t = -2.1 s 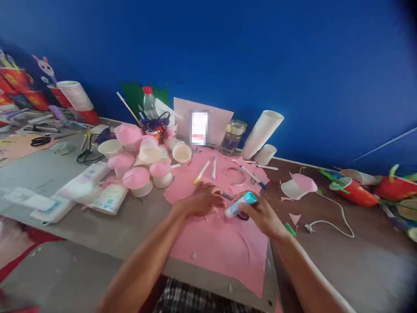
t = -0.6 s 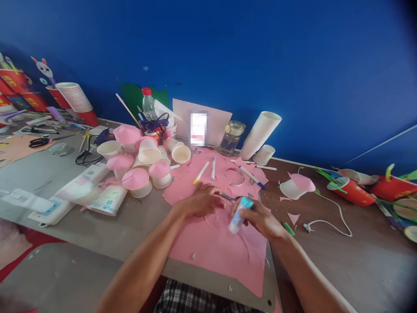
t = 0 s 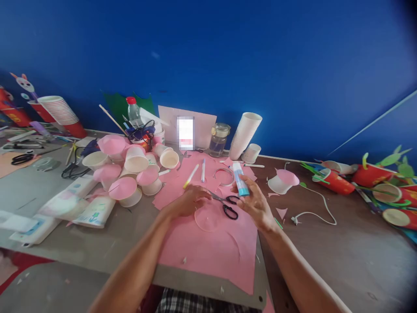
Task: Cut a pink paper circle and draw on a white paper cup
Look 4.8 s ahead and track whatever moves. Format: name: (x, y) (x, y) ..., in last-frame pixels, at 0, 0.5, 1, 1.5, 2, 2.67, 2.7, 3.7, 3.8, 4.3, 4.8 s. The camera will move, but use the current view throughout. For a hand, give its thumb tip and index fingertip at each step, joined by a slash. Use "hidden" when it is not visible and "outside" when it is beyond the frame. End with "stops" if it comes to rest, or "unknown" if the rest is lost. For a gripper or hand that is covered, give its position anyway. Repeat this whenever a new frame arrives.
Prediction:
white and blue glue stick: (240, 180) (242, 181) (251, 178) (212, 190) (210, 189) (211, 191) (211, 191) (212, 192) (212, 193) (215, 194) (216, 194)
left hand: (207, 202)/(214, 202) (203, 194)/(208, 194) (208, 195)/(209, 195) (215, 192)/(213, 192) (211, 190)/(209, 191) (211, 193)/(209, 192) (211, 193)/(209, 192) (211, 194)/(209, 191) (212, 195)/(209, 193) (215, 198)/(211, 194) (216, 197)/(213, 192)
right hand: (239, 197)/(239, 179) (242, 187)/(246, 186) (248, 183)/(249, 176) (216, 203)/(221, 189) (219, 200)/(217, 202) (225, 196)/(216, 203) (225, 195)/(216, 204) (219, 204)/(215, 207) (218, 205)/(217, 208) (218, 205)/(221, 204) (221, 204)/(223, 200)

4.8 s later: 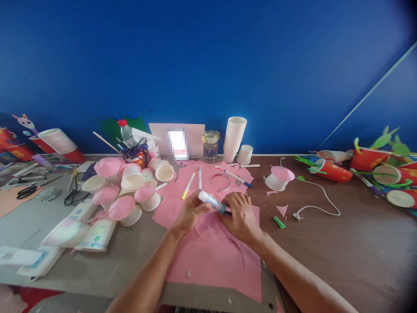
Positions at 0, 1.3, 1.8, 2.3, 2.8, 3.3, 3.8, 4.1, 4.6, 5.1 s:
white and blue glue stick: (212, 202) (212, 203) (212, 202) (213, 204) (227, 193) (255, 180) (262, 180) (259, 180) (250, 165) (254, 166)
pink paper circle: (208, 226) (208, 226) (208, 226) (208, 226) (208, 226) (208, 226) (208, 226) (208, 226) (205, 223) (199, 200)
left hand: (212, 205)/(210, 200) (213, 207)/(209, 201) (213, 208)/(208, 202) (213, 209)/(208, 203) (211, 204)/(210, 194) (203, 215)/(198, 212) (202, 219)/(201, 214) (201, 218)/(202, 211) (201, 219)/(204, 215) (197, 196)/(197, 190)
right hand: (219, 211)/(221, 207) (217, 214)/(215, 206) (219, 212)/(215, 208) (217, 212)/(218, 208) (229, 199)/(227, 192) (252, 186)/(255, 186) (254, 182)/(258, 184) (255, 183)/(259, 181) (250, 172)/(254, 169) (250, 173)/(257, 166)

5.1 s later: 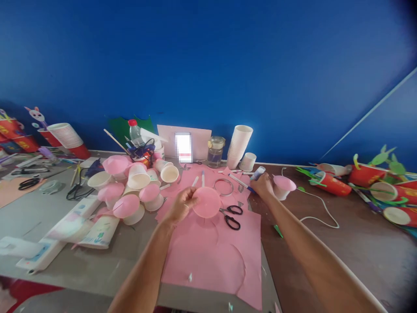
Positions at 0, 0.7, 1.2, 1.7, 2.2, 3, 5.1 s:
pink paper circle: (207, 203) (202, 196) (202, 195) (205, 197) (203, 195) (202, 193) (208, 198)
black-handled scissors: (228, 214) (226, 214) (226, 213) (226, 214) (226, 213) (233, 215) (225, 228)
left hand: (203, 199)/(202, 193) (196, 193)/(193, 191) (194, 191)/(192, 190) (196, 192)/(193, 192) (195, 191)/(193, 190) (193, 189)/(190, 190) (200, 193)/(197, 198)
right hand: (253, 180)/(260, 174) (233, 217)/(229, 212) (233, 219)/(229, 214) (232, 222)/(229, 214) (235, 219)/(231, 214) (236, 219)/(228, 218) (226, 236)/(221, 236)

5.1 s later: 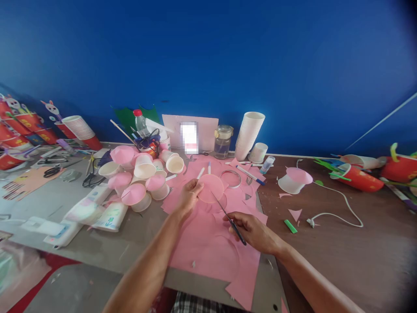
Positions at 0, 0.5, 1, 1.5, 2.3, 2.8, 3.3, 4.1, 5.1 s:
pink paper circle: (210, 189) (210, 189) (211, 188) (208, 186) (211, 188) (213, 191) (213, 191) (209, 187) (219, 202)
black-handled scissors: (229, 219) (229, 219) (230, 218) (230, 220) (230, 219) (230, 218) (230, 219) (237, 203) (233, 185)
left hand: (204, 183)/(201, 188) (204, 183)/(200, 188) (205, 183)/(202, 187) (202, 182)/(200, 185) (204, 182)/(202, 187) (207, 185)/(204, 189) (207, 185)/(203, 190) (202, 183)/(201, 186) (215, 192)/(212, 198)
right hand: (230, 227)/(225, 227) (231, 228)/(226, 227) (231, 228)/(225, 225) (231, 231)/(227, 228) (229, 227)/(224, 224) (228, 226)/(224, 224) (229, 226)/(225, 225) (243, 212)/(241, 198) (229, 200)/(239, 210)

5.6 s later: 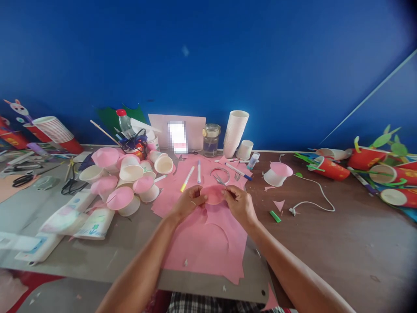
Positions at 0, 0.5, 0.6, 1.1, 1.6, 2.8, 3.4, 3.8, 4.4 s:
left hand: (210, 197)/(206, 197) (210, 194)/(206, 194) (211, 195)/(207, 194) (212, 197)/(212, 197) (213, 199)/(209, 204) (215, 198)/(215, 203) (215, 195)/(215, 200) (219, 201)/(212, 206) (215, 201)/(212, 206)
right hand: (223, 190)/(221, 195) (220, 190)/(221, 197) (219, 190)/(221, 197) (219, 190)/(219, 195) (218, 190)/(219, 196) (215, 194)/(220, 202) (216, 193)/(220, 201) (219, 197)/(214, 198) (214, 197)/(214, 194)

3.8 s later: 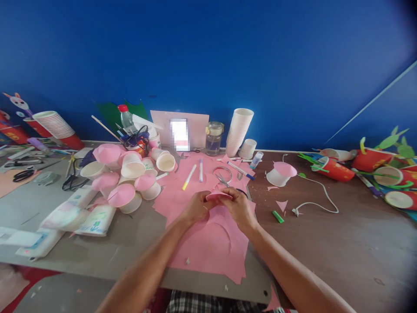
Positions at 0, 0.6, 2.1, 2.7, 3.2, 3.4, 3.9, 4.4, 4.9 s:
left hand: (222, 200)/(215, 205) (218, 200)/(214, 204) (213, 193)/(209, 199) (213, 191)/(211, 199) (216, 194)/(214, 200) (216, 194)/(216, 199) (216, 192)/(211, 201) (217, 193)/(215, 200) (199, 190)/(206, 186)
right hand: (221, 196)/(217, 197) (217, 195)/(217, 193) (226, 191)/(226, 193) (227, 190)/(227, 193) (226, 190)/(226, 192) (225, 191)/(226, 193) (225, 191)/(225, 193) (225, 191)/(225, 192) (227, 186)/(219, 188)

